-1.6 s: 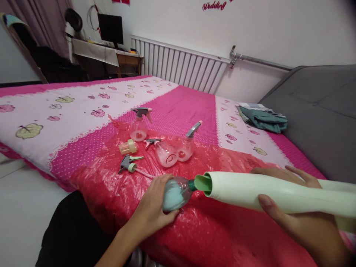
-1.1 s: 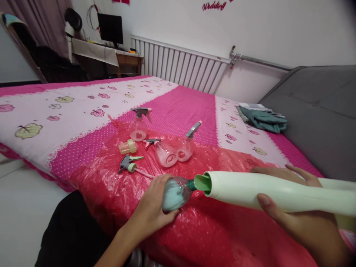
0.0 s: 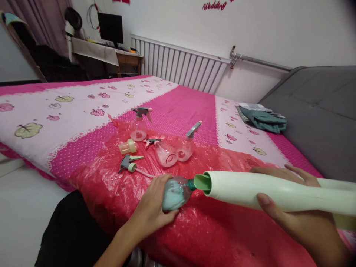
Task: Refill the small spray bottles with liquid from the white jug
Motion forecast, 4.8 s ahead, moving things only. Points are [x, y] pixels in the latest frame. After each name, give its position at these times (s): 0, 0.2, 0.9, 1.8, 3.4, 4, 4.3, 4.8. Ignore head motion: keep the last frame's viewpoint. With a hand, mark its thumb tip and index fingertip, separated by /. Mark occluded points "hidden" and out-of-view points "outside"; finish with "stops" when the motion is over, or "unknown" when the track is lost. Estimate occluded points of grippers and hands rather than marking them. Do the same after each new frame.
white jug with green spout: [295, 194] [295, 194] [295, 193] [295, 193] [307, 199] [284, 196] [280, 194] [297, 179]
teal spray bottle: [176, 193] [176, 193] [176, 193] [176, 193] [202, 171] stops
left hand: [172, 206]/[175, 178] [173, 206]/[175, 178] [172, 206]/[175, 178] [173, 205]/[175, 178] [207, 186]/[196, 162] [206, 191]/[201, 154] [203, 189]/[200, 153] [201, 188]/[200, 156]
right hand: [257, 193]/[254, 174] [255, 193]/[253, 174] [257, 193]/[254, 174] [258, 193]/[255, 174] outside/[325, 185] [344, 203]/[308, 184] [294, 187]/[284, 187] [304, 174]/[297, 171]

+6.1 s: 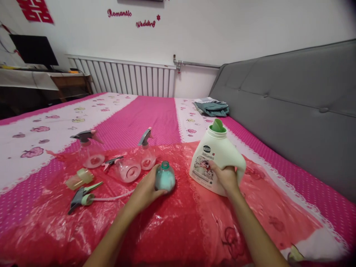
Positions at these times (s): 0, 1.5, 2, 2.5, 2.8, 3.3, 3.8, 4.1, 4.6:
grey and green spray head: [81, 197] [81, 198] [82, 200] [81, 173] [79, 139] [131, 123] [158, 125] [170, 144] [165, 152]
left hand: [167, 191]/[164, 164] [84, 197]/[75, 193] [83, 200]/[82, 197] unknown
right hand: [214, 156]/[216, 157] [215, 199]/[233, 187] [230, 203]/[246, 198] [231, 192]/[253, 186] [222, 195]/[242, 186] [228, 203]/[242, 196] [204, 207]/[214, 192] [194, 209]/[198, 196] [188, 186]/[188, 173]

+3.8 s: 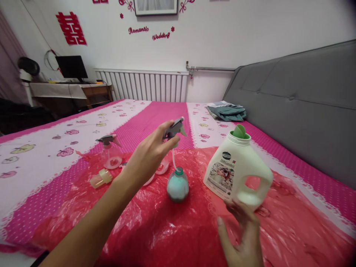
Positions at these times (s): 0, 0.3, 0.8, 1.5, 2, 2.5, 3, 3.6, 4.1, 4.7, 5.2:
grey and green spray head: [175, 130] [186, 148] [181, 156] [179, 162] [175, 161] [178, 164] [181, 166] [180, 169] [180, 172] [178, 172] [176, 171]
left hand: [168, 144]/[178, 141] [177, 158]/[189, 155] [178, 169]/[188, 163] [180, 172]/[177, 150] [177, 169]/[171, 153] [180, 175]/[178, 160] [182, 176]/[179, 154] [185, 175]/[178, 155] [183, 175]/[170, 148] [182, 175]/[165, 147] [177, 176]/[172, 162]
right hand: [222, 219]/[234, 204] [211, 220]/[216, 206] [204, 194]/[205, 180] [175, 188]/[178, 173] [176, 187]/[180, 174] [177, 188]/[180, 174] [177, 188]/[180, 173] [177, 188]/[179, 174] [187, 181]/[191, 164] [178, 173]/[173, 167] [176, 173]/[177, 170]

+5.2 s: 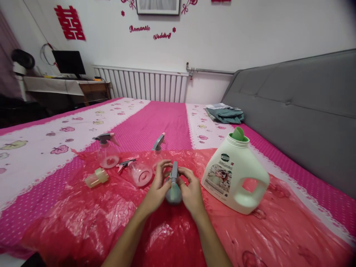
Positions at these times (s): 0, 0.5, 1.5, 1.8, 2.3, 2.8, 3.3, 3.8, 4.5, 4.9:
grey and green spray head: [175, 172] [174, 173] [174, 169] [175, 170] [177, 167] [178, 167] [181, 167] stops
left hand: [175, 177]/[170, 163] [178, 184]/[174, 173] [173, 176]/[167, 162] [174, 175]/[167, 164] [171, 171]/[170, 170] [182, 177]/[176, 175] [178, 173]/[179, 169] [174, 171]/[171, 164] [181, 177]/[178, 173] [178, 175]/[182, 170]
right hand: [174, 174]/[175, 170] [174, 175]/[177, 173] [169, 173]/[175, 171] [176, 175]/[175, 172] [172, 172]/[178, 172] [173, 171]/[182, 173] [188, 174]/[194, 167] [177, 172]/[181, 169] [175, 175]/[182, 169] [177, 174]/[181, 168]

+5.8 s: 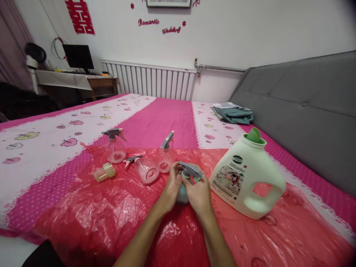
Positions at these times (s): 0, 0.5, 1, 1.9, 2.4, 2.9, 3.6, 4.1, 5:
teal spray bottle: [182, 192] [181, 192] [184, 192] [197, 194] hidden hidden [187, 184] [183, 167] [184, 166]
grey and green spray head: [190, 171] [189, 171] [197, 171] [207, 162] [194, 178] [200, 185] [196, 156] [193, 145] [192, 145]
left hand: [180, 173]/[182, 163] [180, 173]/[182, 163] [196, 211]/[190, 168] [197, 192]/[189, 169] [192, 230]/[199, 184] [197, 241]/[197, 185] [155, 198]/[159, 180] [140, 189]/[143, 182] [148, 176]/[144, 162]
right hand: [180, 171]/[184, 167] [181, 171]/[186, 171] [187, 175]/[188, 171] [189, 169]/[190, 163] [194, 182]/[175, 175] [197, 191]/[186, 186] [193, 159]/[194, 160] [190, 147]/[193, 149] [166, 160]/[176, 154]

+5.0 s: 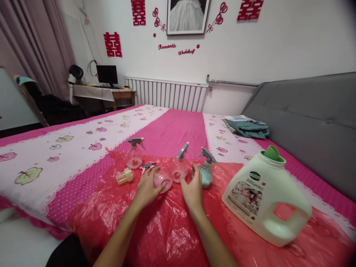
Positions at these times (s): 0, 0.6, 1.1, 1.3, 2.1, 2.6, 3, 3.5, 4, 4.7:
clear pink spray bottle: [179, 171] [181, 180] [202, 211] [214, 230] [188, 223] [195, 216] [199, 232] [203, 218] [199, 219] [202, 219]
grey and pink spray head: [182, 151] [190, 139] [201, 150] [207, 157] [166, 172] [170, 177] [201, 202] [202, 195] [184, 203] [144, 171]
left hand: [164, 183]/[160, 169] [164, 184]/[160, 170] [165, 182]/[162, 168] [163, 179]/[163, 165] [164, 182]/[174, 184] [179, 181]/[179, 182] [209, 214]/[212, 207] [202, 212]/[198, 195] [197, 203]/[187, 196] [154, 176]/[152, 172]
right hand: [182, 169]/[190, 163] [180, 176]/[181, 158] unknown

